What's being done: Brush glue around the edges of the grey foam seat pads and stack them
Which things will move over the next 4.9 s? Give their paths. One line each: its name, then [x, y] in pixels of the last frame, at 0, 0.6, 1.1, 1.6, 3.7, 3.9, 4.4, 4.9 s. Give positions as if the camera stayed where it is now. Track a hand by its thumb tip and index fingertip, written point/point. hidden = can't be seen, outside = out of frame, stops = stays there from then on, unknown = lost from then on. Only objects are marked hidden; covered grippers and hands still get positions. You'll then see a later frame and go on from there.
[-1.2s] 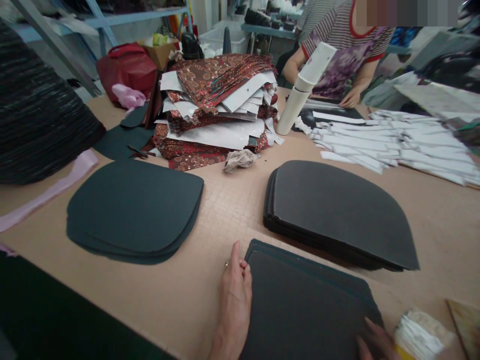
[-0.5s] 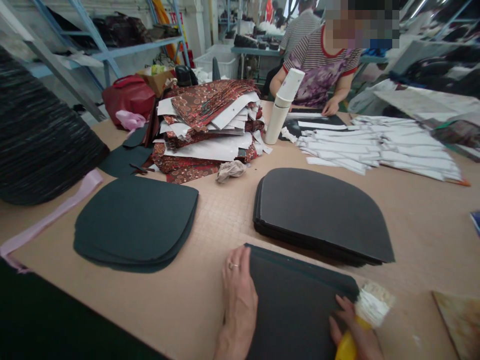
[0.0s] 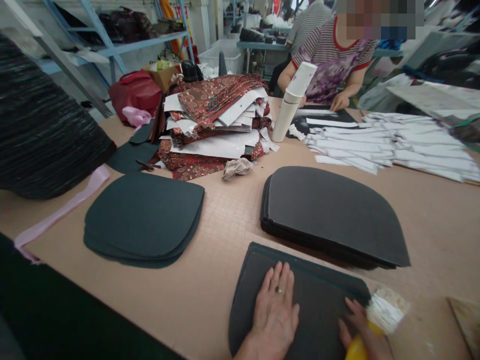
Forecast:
yellow-handled glue brush: [373, 328] [369, 341] [382, 343] [377, 341] outside outside [201, 282] outside
dark green fabric panel: [145, 213] [145, 213] [145, 213] [145, 213] [116, 227] [112, 224] [128, 280] outside
left hand: [300, 308]/[293, 272] [270, 274]/[270, 250] [341, 324]/[353, 299] [263, 267]/[260, 244] [151, 240]/[143, 253] [146, 237]/[142, 249] [162, 329]/[175, 309] unknown
right hand: [341, 323]/[342, 314] [353, 335]/[352, 337] [368, 339]/[356, 328] [357, 335]/[350, 323] outside/[354, 335] [303, 356]/[306, 337] [185, 287]/[195, 264] outside/[271, 358]

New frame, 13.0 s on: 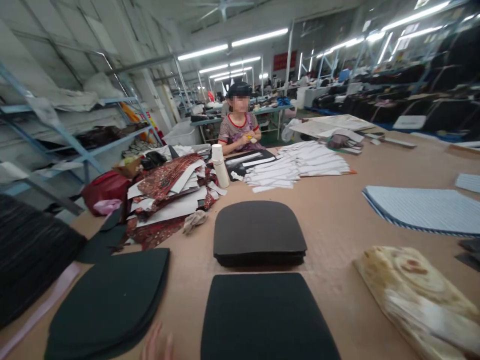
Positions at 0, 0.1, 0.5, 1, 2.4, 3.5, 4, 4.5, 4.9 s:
yellow-handled glue brush: hidden [358, 257] [235, 216] [222, 228] [244, 189] [278, 186] [267, 186] [298, 191] [301, 197]
left hand: [173, 326]/[174, 308] [197, 299]/[200, 283] [258, 256]/[259, 241] stops

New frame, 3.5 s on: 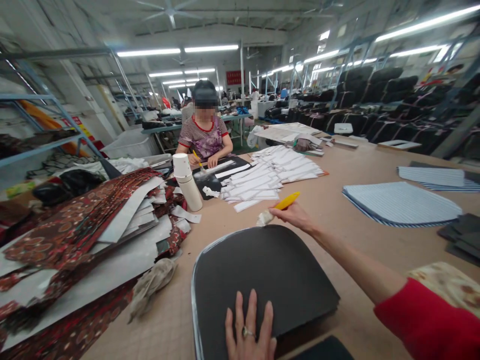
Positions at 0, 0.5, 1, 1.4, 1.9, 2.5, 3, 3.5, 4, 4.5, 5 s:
yellow-handled glue brush: [279, 208] [263, 210] [307, 212] [313, 221] [376, 281] outside outside [355, 353] outside [459, 321] [462, 312]
right hand: [271, 211]/[274, 213] [256, 212]/[258, 215] [300, 213]/[300, 217] [303, 219]/[302, 220] [354, 273]/[348, 270] outside/[329, 348] outside [326, 348]/[324, 340] [438, 310]/[429, 310] [424, 308]/[406, 302] [419, 296]/[409, 295]

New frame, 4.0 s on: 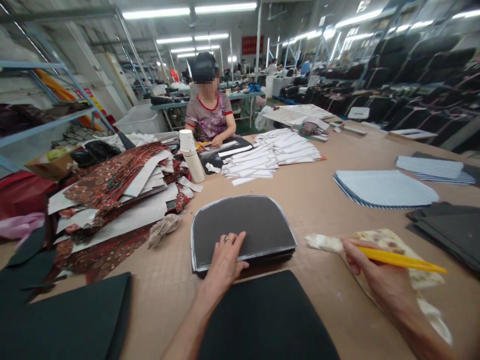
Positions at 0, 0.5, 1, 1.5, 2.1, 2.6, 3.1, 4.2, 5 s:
yellow-handled glue brush: [371, 254] [355, 248] [363, 246] [333, 222] [383, 246] outside hidden outside outside
grey foam seat pad: [241, 230] [241, 230] [241, 230] [234, 216] [276, 268] [266, 300] [262, 355] outside outside
left hand: [245, 264]/[246, 235] [241, 256]/[248, 243] [240, 254]/[247, 251] [218, 239]/[226, 234] unknown
right hand: [345, 242]/[344, 246] [335, 240]/[331, 241] [340, 237]/[338, 240] [310, 227]/[312, 214] [346, 266]/[337, 246] outside/[385, 312] unknown

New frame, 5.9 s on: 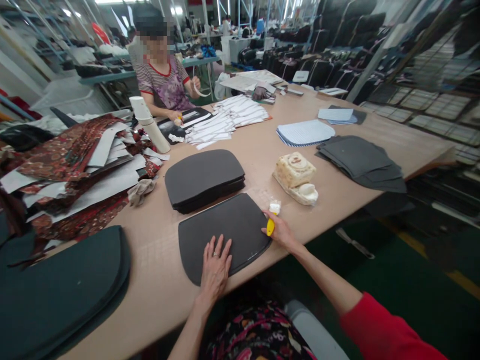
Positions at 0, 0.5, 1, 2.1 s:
grey foam seat pad: [223, 238] [223, 236] [222, 236] [232, 223]
left hand: [227, 257]/[231, 240] [229, 255]/[233, 240] [228, 256]/[233, 241] [232, 222]/[233, 214]

